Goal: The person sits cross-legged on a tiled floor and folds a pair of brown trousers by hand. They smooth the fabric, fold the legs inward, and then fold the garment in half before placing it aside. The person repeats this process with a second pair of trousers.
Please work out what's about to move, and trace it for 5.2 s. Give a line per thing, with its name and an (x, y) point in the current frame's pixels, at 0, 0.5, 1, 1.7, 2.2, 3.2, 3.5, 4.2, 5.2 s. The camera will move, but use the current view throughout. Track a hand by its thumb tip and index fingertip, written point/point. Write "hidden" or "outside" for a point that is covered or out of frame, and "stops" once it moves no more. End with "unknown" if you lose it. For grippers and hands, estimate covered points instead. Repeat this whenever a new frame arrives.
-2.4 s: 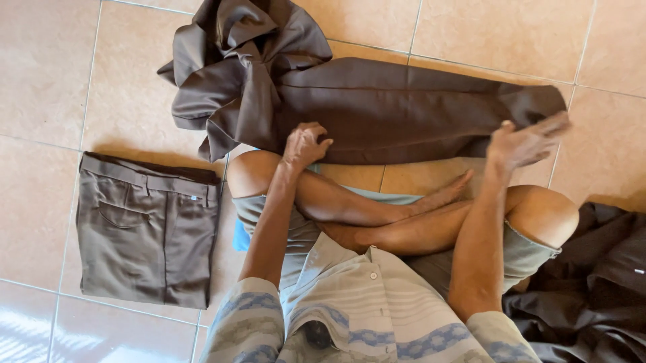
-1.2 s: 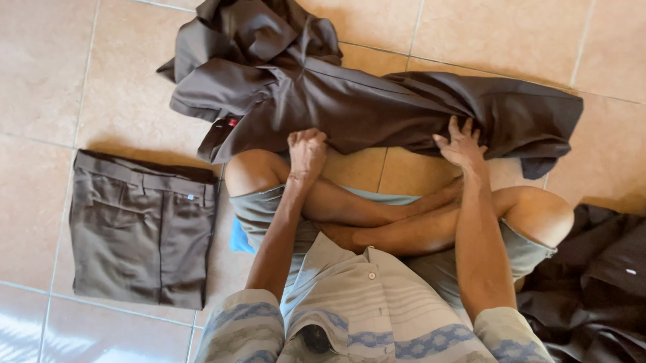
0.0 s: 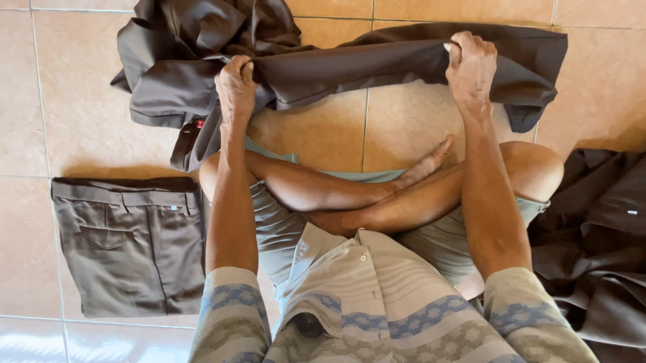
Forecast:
brown trousers: (303, 73) (311, 83) (306, 78) (310, 83) (305, 74) (309, 63) (308, 68) (293, 79) (314, 79)
left hand: (247, 65)/(252, 63) (265, 89)/(253, 105) (243, 82)/(241, 84) (271, 124)/(274, 97) (255, 72)/(266, 62) (317, 105)/(308, 81) (311, 114)/(286, 76) (170, 64)/(122, 73) (205, 55)/(216, 64)
right hand: (452, 39)/(455, 46) (452, 101)/(442, 90) (464, 78)/(472, 66) (500, 67)/(495, 53) (496, 77)/(492, 76) (445, 108)/(452, 86) (418, 117)/(434, 86) (381, 122)/(401, 86) (381, 123)/(402, 85)

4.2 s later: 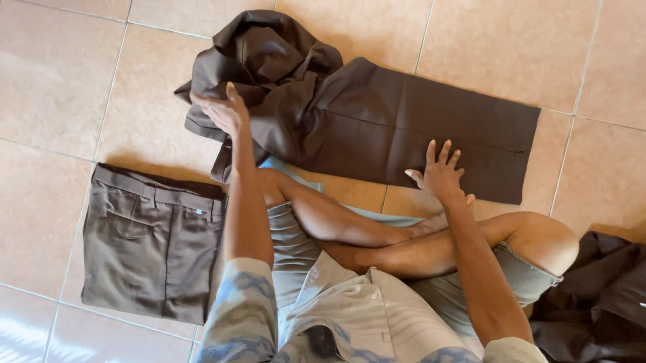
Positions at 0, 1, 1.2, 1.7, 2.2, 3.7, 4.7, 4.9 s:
brown trousers: (338, 119) (357, 123) (359, 118) (359, 118) (353, 132) (367, 131) (384, 126) (391, 126)
left hand: (234, 86)/(194, 86) (272, 86)/(279, 95) (281, 72)/(282, 87) (283, 72)/(283, 92) (328, 133)/(311, 138) (298, 149)/(293, 140) (346, 82)/(336, 96) (337, 133)/(332, 138)
right hand: (409, 171)/(433, 143) (409, 172)/(433, 143) (409, 172)/(434, 143) (408, 172)/(433, 144) (375, 164)/(399, 129) (505, 154)/(517, 158) (549, 112)/(562, 114) (524, 152)/(536, 155)

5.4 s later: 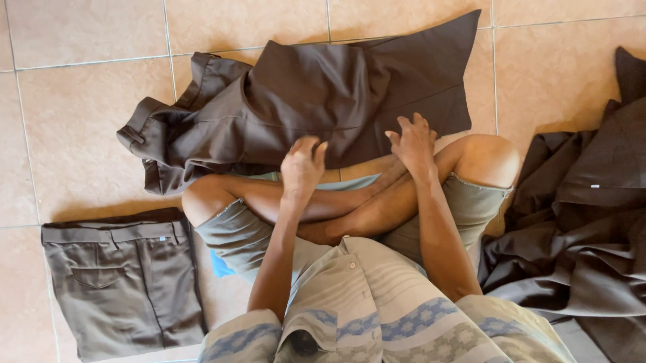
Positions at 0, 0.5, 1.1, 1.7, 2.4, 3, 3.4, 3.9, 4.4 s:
brown trousers: (298, 109) (269, 101) (266, 104) (256, 103) (258, 102) (258, 103) (259, 108) (265, 109) (257, 110)
left hand: (324, 147)/(318, 143) (262, 138)/(240, 110) (266, 138)/(239, 108) (282, 149)/(262, 123) (256, 124)/(259, 114) (176, 68)/(179, 48) (243, 163)/(246, 158) (251, 168)/(255, 161) (272, 156)/(267, 142)
right hand: (390, 133)/(401, 119) (378, 123)/(380, 113) (412, 126)/(422, 121) (347, 141)/(356, 118) (356, 118)/(351, 111) (408, 6)/(409, 15) (403, 105)/(398, 96) (415, 134)/(419, 125) (417, 95)/(435, 92)

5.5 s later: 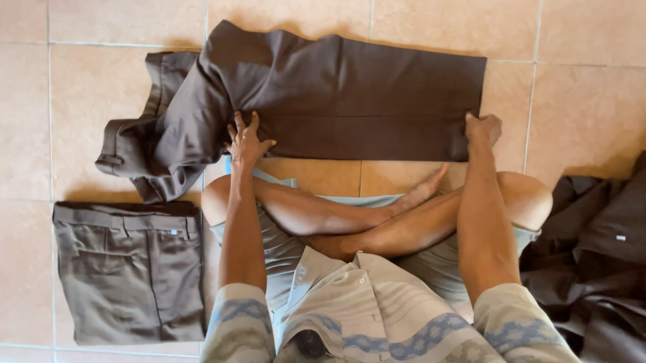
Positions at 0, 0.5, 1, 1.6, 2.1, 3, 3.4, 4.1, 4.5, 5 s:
brown trousers: (293, 101) (297, 103) (277, 102) (302, 113) (303, 113) (265, 111) (289, 113) (309, 106) (306, 94) (308, 100)
left hand: (275, 143)/(257, 113) (337, 160)/(339, 143) (351, 168)/(355, 140) (350, 166)/(360, 155) (360, 164)/(363, 161) (359, 169)/(365, 162) (367, 178)/(374, 162) (319, 123)/(284, 97) (328, 111)/(306, 105) (327, 126)/(329, 100)
right hand: (470, 118)/(478, 120) (475, 113)/(478, 113) (424, 96)/(430, 97) (463, 109)/(492, 98) (448, 116)/(452, 113) (391, 111)/(404, 111) (436, 104)/(442, 107) (360, 150)/(380, 114) (350, 143)/(375, 107) (367, 145)/(380, 119)

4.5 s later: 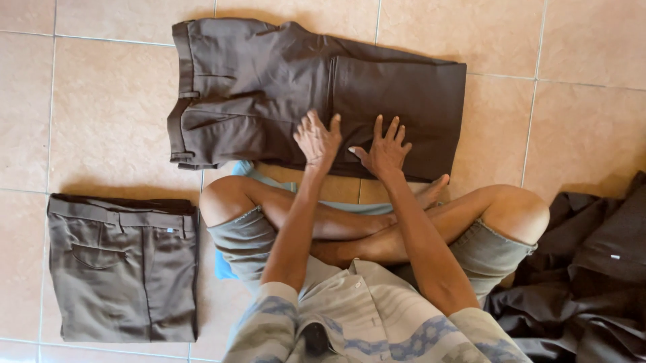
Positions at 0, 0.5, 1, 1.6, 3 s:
left hand: (333, 119)/(312, 112) (332, 134)/(335, 108) (312, 137)/(319, 113) (322, 146)/(322, 128) (347, 165)/(350, 163)
right hand: (353, 152)/(380, 118) (369, 155)/(384, 130) (423, 119)/(450, 100) (437, 134)/(451, 129) (399, 126)/(406, 128)

